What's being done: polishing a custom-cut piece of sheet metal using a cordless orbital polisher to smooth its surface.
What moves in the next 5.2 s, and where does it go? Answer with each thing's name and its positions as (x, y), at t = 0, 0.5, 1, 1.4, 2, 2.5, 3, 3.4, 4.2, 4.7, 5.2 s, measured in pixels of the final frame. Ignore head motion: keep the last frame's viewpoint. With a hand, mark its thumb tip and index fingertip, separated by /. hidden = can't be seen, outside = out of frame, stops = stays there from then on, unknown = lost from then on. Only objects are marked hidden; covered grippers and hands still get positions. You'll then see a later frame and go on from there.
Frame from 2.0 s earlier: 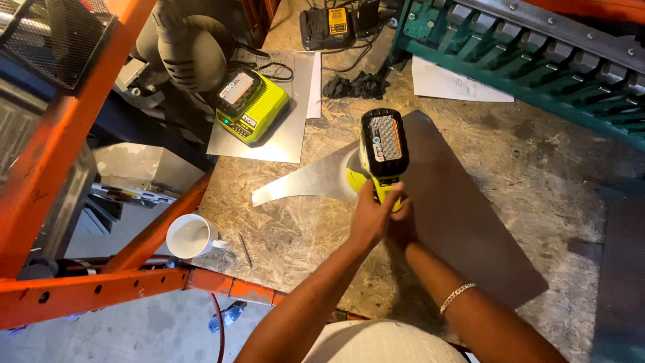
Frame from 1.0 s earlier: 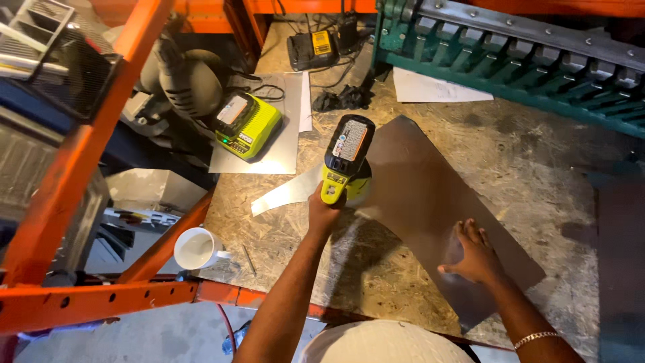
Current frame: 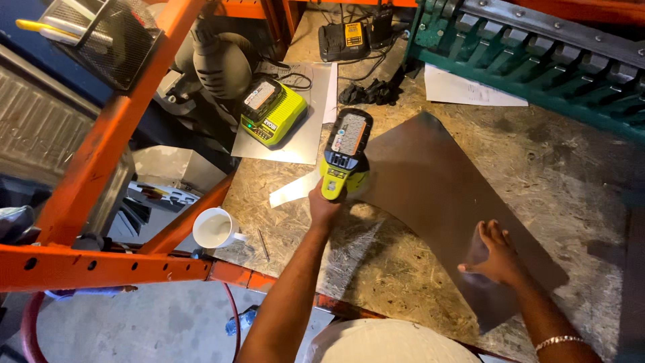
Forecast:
green and black cordless orbital polisher: (344, 159) (329, 159) (319, 165) (306, 171) (302, 172) (288, 176) (276, 176) (272, 181) (288, 174) (311, 169) (368, 152)
left hand: (347, 185)/(340, 183) (330, 188)/(325, 183) (322, 195)/(317, 191) (315, 204)/(310, 198) (315, 208)/(307, 203) (303, 208)/(296, 207) (290, 212)/(282, 208) (287, 213)/(278, 214) (301, 207)/(293, 205) (325, 198)/(319, 198) (372, 185)/(365, 180)

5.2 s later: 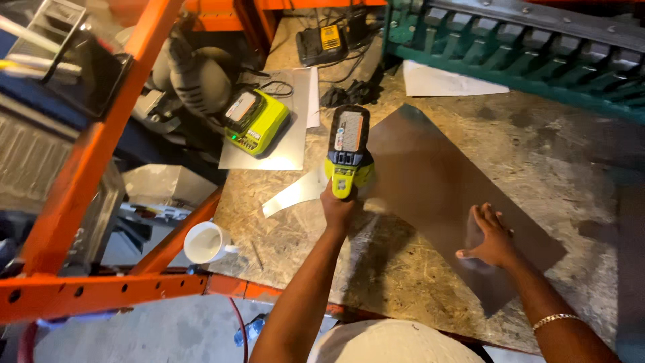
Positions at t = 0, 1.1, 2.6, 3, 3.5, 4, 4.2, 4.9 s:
green and black cordless orbital polisher: (348, 154) (434, 104) (327, 166) (365, 162) (404, 134) (429, 111) (450, 117) (456, 156)
left hand: (355, 186)/(348, 182) (432, 138)/(423, 127) (337, 201)/(332, 195) (366, 197)/(360, 193) (404, 168)/(398, 162) (432, 146)/(425, 135) (449, 152)/(444, 140) (442, 189)/(438, 182)
right hand: (457, 254)/(475, 204) (459, 255)/(477, 207) (471, 259)/(502, 225) (483, 281)/(509, 232) (481, 281)/(510, 234) (483, 281)/(510, 234) (485, 281)/(513, 234) (486, 277)/(511, 232)

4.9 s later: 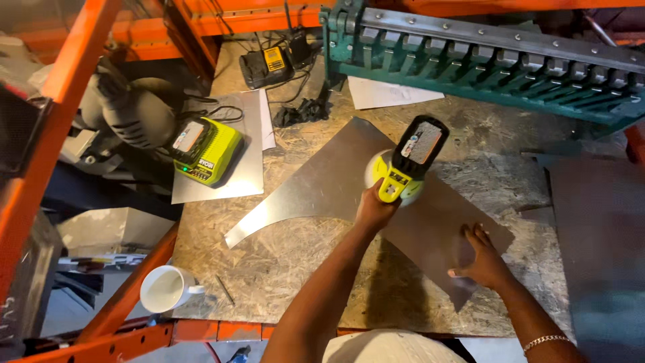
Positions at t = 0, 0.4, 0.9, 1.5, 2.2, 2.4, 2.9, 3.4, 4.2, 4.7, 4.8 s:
green and black cordless orbital polisher: (406, 164) (351, 164) (321, 181) (377, 182) (426, 151) (434, 160) (411, 180) (360, 182) (419, 206) (444, 177) (447, 173)
left hand: (398, 196)/(394, 190) (354, 197)/(347, 190) (330, 215)/(324, 211) (374, 215)/(368, 209) (419, 184)/(415, 174) (422, 193)/(418, 181) (399, 215)/(396, 205) (362, 218)/(356, 206) (411, 243)/(407, 232) (441, 212)/(437, 202) (444, 209)/(441, 199)
right hand: (451, 273)/(465, 226) (448, 273)/(465, 226) (446, 274)/(465, 227) (448, 275)/(465, 228) (448, 280)/(465, 230) (449, 277)/(465, 228) (448, 275)/(464, 226) (450, 274)/(465, 227) (447, 273)/(469, 226) (451, 278)/(482, 237) (453, 277)/(487, 235)

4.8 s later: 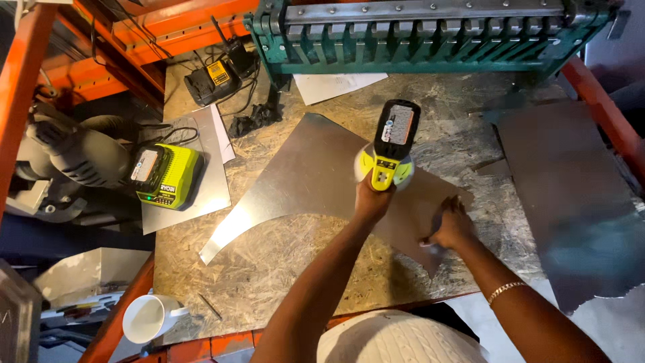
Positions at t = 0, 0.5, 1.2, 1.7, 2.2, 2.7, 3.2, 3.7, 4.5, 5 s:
green and black cordless orbital polisher: (389, 149) (421, 163) (372, 194) (375, 197) (398, 206) (405, 182) (410, 159) (421, 160) (457, 188) (450, 222)
left hand: (394, 184)/(390, 174) (412, 199)/(410, 189) (364, 231)/(364, 221) (366, 234)/(368, 223) (387, 240)/(384, 232) (395, 219)/(393, 213) (387, 205)/(382, 187) (311, 195)/(287, 175) (312, 200)/(285, 174) (312, 201)/(286, 175)
right hand: (424, 246)/(448, 199) (429, 244)/(451, 208) (449, 234)/(456, 201) (447, 234)/(456, 201) (462, 233)/(456, 202) (461, 229)/(456, 202) (412, 179)/(412, 182) (431, 185)/(436, 192) (476, 216)/(479, 222) (473, 257)/(473, 253)

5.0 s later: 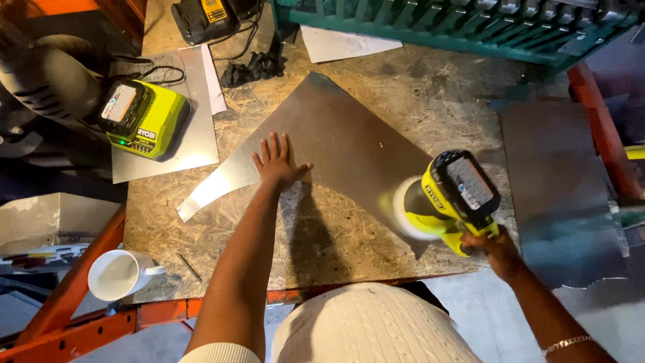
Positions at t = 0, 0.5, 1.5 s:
green and black cordless orbital polisher: (450, 204) (446, 219) (369, 156)
left hand: (311, 166)/(285, 135) (312, 163)/(284, 134) (294, 168)/(282, 135)
right hand: (468, 240)/(468, 236) (460, 262)/(456, 256) (381, 190)/(384, 193)

